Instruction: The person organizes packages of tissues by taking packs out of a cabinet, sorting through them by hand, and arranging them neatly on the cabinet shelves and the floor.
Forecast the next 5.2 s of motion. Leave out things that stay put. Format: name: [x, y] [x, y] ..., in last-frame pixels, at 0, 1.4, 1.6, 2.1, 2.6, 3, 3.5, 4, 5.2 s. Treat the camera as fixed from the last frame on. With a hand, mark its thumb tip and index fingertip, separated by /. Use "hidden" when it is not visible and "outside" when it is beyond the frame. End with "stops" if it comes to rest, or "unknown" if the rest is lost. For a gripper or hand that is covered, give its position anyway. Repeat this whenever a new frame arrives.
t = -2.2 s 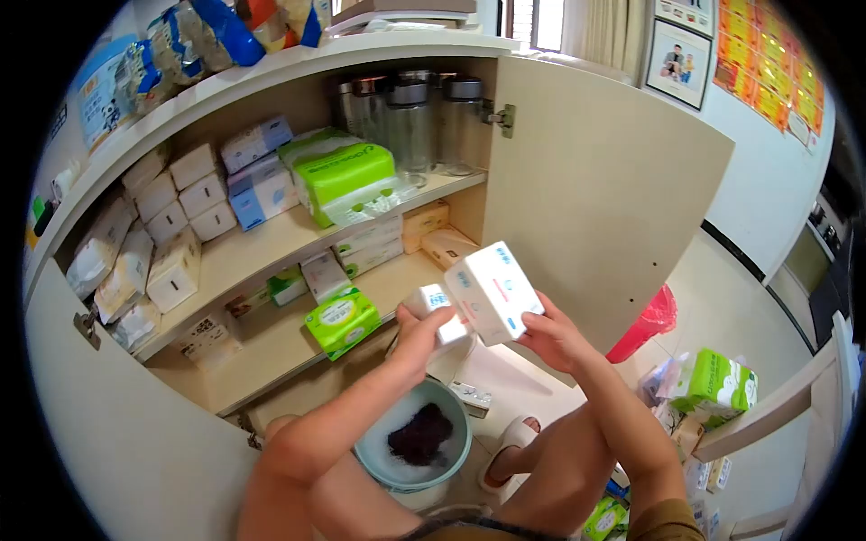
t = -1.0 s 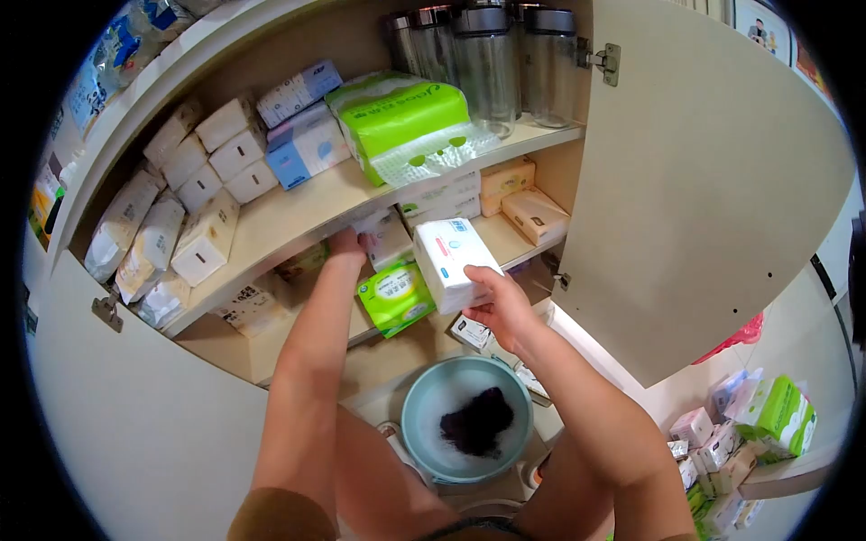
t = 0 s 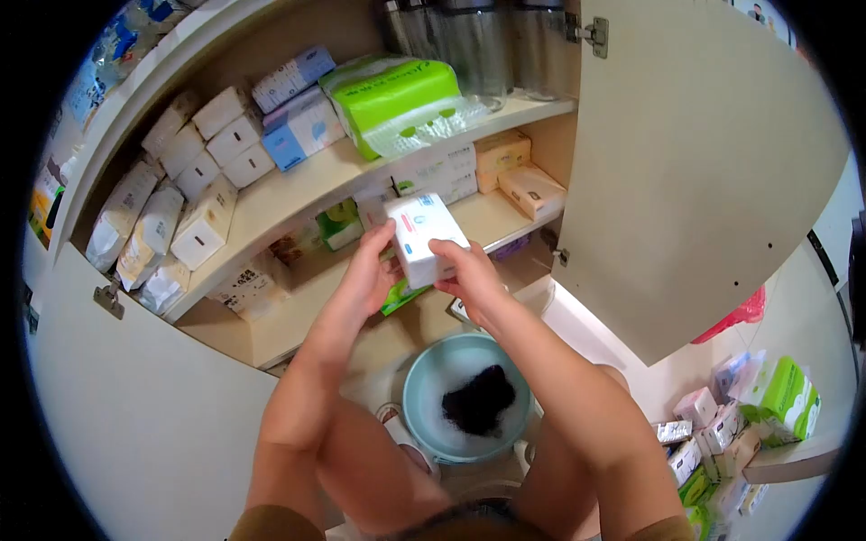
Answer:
white tissue pack with blue and pink print: [426, 238] [356, 158] [362, 157] hidden hidden hidden hidden hidden hidden
white tissue pack with blue logo: hidden hidden hidden hidden hidden hidden [742, 499] [742, 499] [724, 505]
left hand: [389, 224]/[393, 223] [347, 160]/[348, 168] [358, 157]/[354, 162] [354, 197]/[351, 198] [492, 242]/[484, 223] [655, 288]/[651, 267] [731, 431]/[734, 418] [706, 460]/[709, 455] [703, 483]/[701, 479]
right hand: [438, 239]/[442, 240] [421, 313]/[418, 303] [418, 315]/[416, 311] [422, 335]/[416, 321] [523, 298]/[529, 275] [653, 342]/[661, 314] [690, 465]/[695, 455] [710, 502]/[725, 501] [712, 515]/[727, 519]

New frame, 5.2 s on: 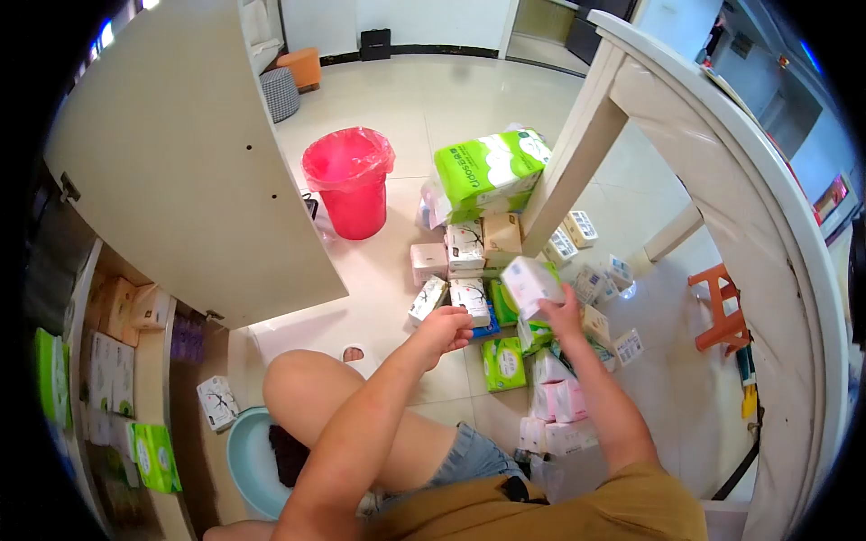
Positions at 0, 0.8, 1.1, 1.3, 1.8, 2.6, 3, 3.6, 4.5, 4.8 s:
white tissue pack with blue logo: [532, 287] [464, 323] [468, 326] [465, 325] [454, 318] [164, 348] [137, 463] [132, 528] [140, 514] [140, 508]
dark green floral tissue pack: [595, 352] [595, 352] [595, 352] [581, 356] [589, 357] [248, 312] [159, 439] [195, 524] outside outside
left hand: [469, 313]/[469, 310] [474, 320]/[435, 302] [479, 322]/[446, 306] [477, 320]/[443, 306] [460, 315]/[427, 308] [155, 364]/[178, 325] [133, 473]/[137, 441] [133, 535]/[130, 513] [136, 520]/[141, 505] [134, 514]/[140, 501]
right hand: [537, 300]/[561, 281] [502, 357]/[514, 332] [595, 342]/[608, 334] [600, 345]/[609, 347] [601, 340]/[600, 343] [293, 298]/[289, 276] [157, 432]/[157, 407] [165, 506]/[164, 491] outside outside

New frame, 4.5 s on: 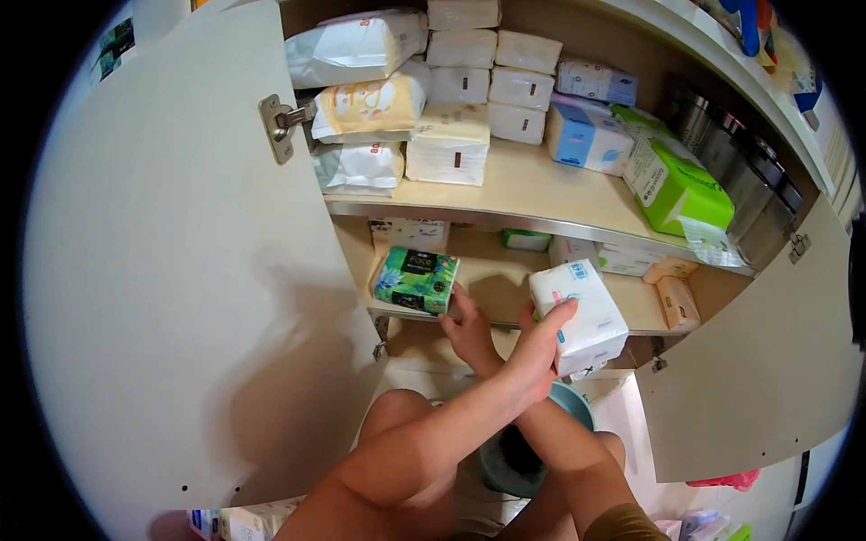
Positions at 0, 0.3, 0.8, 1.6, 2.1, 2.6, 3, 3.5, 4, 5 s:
white tissue pack with blue logo: [579, 315] [580, 313] [577, 295] [600, 266] [593, 262] stops
lime green tissue pack: [587, 317] [587, 317] [587, 317] [587, 317] [587, 317] [577, 310] [561, 316] [543, 275] [539, 249] [540, 233]
left hand: [569, 301]/[561, 298] [572, 298]/[558, 292] [567, 275]/[571, 271] [593, 246]/[593, 245] [585, 254]/[577, 236] [551, 271]/[545, 262] [536, 283]/[535, 284] [535, 283]/[523, 279] [523, 236]/[517, 234] [553, 240]/[549, 225]
right hand: [444, 312]/[460, 279] [432, 314]/[439, 275] [502, 333]/[491, 321] [605, 301]/[611, 271] [619, 291]/[617, 268] [604, 306]/[602, 309] [588, 319]/[585, 314] [547, 299]/[555, 294] [550, 291]/[555, 280] [586, 303]/[580, 296]

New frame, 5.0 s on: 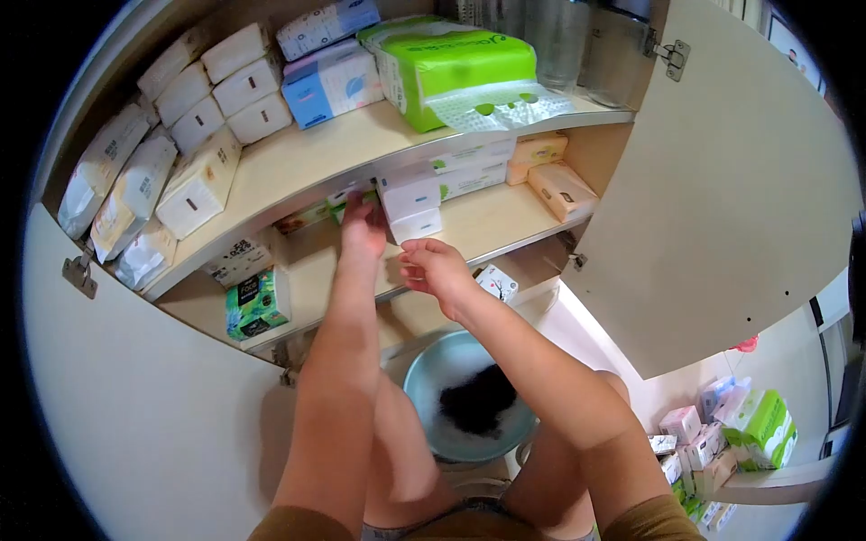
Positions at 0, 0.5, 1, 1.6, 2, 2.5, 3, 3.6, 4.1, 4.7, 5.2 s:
lime green tissue pack: hidden hidden outside outside outside outside [681, 525] [705, 497] [711, 492] [706, 489] [719, 478]
left hand: [369, 198]/[360, 186] [377, 224]/[366, 210] [524, 277]/[515, 254] [714, 397]/[716, 385] [716, 450]/[718, 443] [703, 480]/[707, 477] [698, 490]/[697, 482] [686, 496]/[681, 469] [687, 487]/[682, 475] [684, 483]/[679, 472] [702, 472]/[693, 466]
right hand: [408, 250]/[403, 244] [468, 242]/[461, 235] [673, 288]/[663, 275] [643, 451]/[642, 443] [649, 513]/[645, 510] [659, 535]/[652, 527] [662, 530]/[652, 526] [660, 508]/[649, 494] [615, 523]/[625, 535] [610, 514]/[618, 529] [613, 513]/[623, 522]

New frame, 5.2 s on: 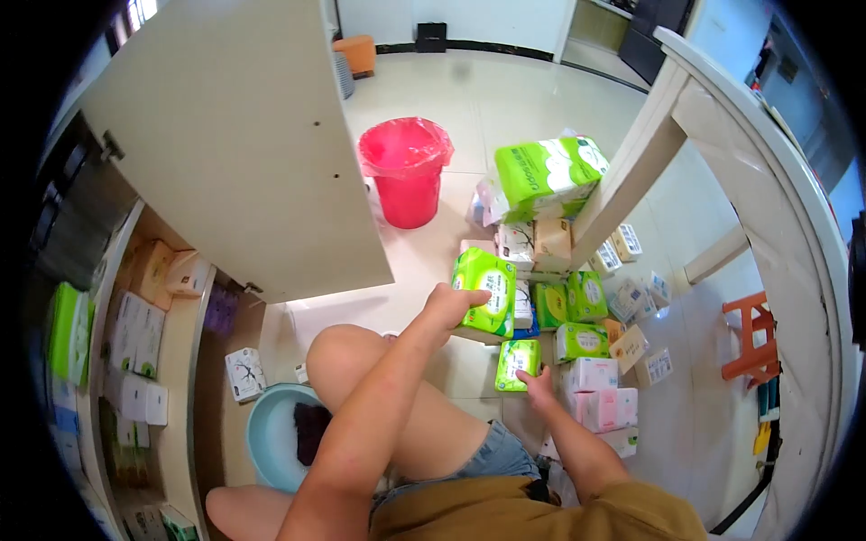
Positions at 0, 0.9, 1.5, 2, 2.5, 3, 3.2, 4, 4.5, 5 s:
lime green tissue pack: [484, 292] [178, 354] [125, 439] [119, 458] [112, 426] [110, 420] [107, 418] hidden hidden hidden
lime green tissue pack: [518, 365] [239, 280] [151, 404] [153, 392] [153, 392] [150, 401] [146, 404] [122, 453] [113, 428] [112, 442]
left hand: [488, 292]/[481, 295] [184, 344]/[200, 330] [127, 464]/[133, 445] [114, 484]/[116, 469] [109, 439]/[110, 437] [122, 436]/[118, 433] [138, 434]/[139, 429] [120, 476]/[120, 461] [102, 451]/[101, 442] [90, 420]/[91, 423]
right hand: [517, 370]/[540, 360] [283, 263]/[293, 233] [163, 390]/[175, 370] [159, 381]/[175, 375] [159, 386]/[176, 379] [155, 398]/[174, 381] [151, 398]/[167, 379] [146, 426]/[154, 426] [150, 420]/[155, 424] [156, 410]/[160, 416]

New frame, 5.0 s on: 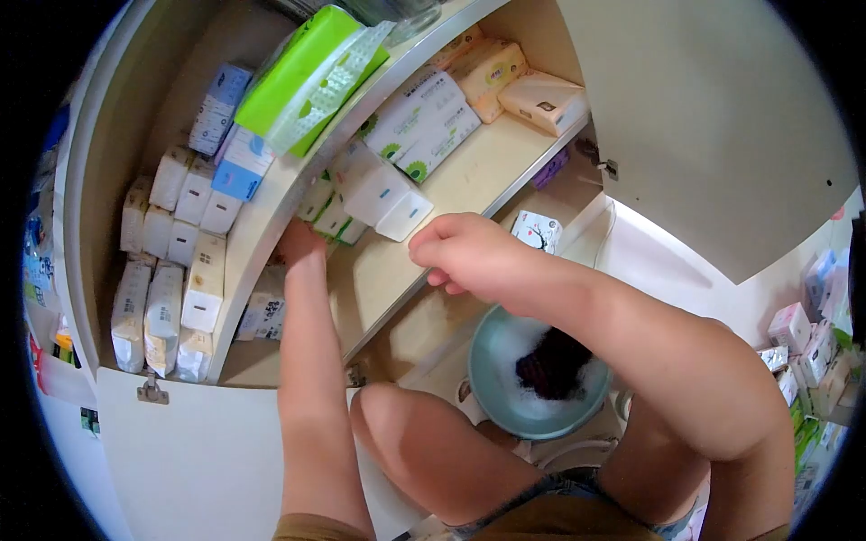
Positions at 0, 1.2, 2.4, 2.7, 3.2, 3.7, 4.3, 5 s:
lime green tissue pack: [300, 223] [315, 188] hidden hidden hidden hidden hidden hidden
left hand: [281, 191]/[281, 193] [343, 226]/[310, 188] [791, 316]/[810, 258] [808, 412]/[821, 393] [776, 436]/[779, 427] [773, 432]/[776, 425] [769, 450]/[772, 409] [763, 434]/[763, 407]
right hand: [417, 251]/[414, 255] [494, 378]/[488, 365] [761, 385]/[767, 360] [750, 430]/[754, 421] [763, 471]/[748, 462] [760, 481]/[753, 472] [746, 467]/[741, 448] [760, 440]/[766, 440]

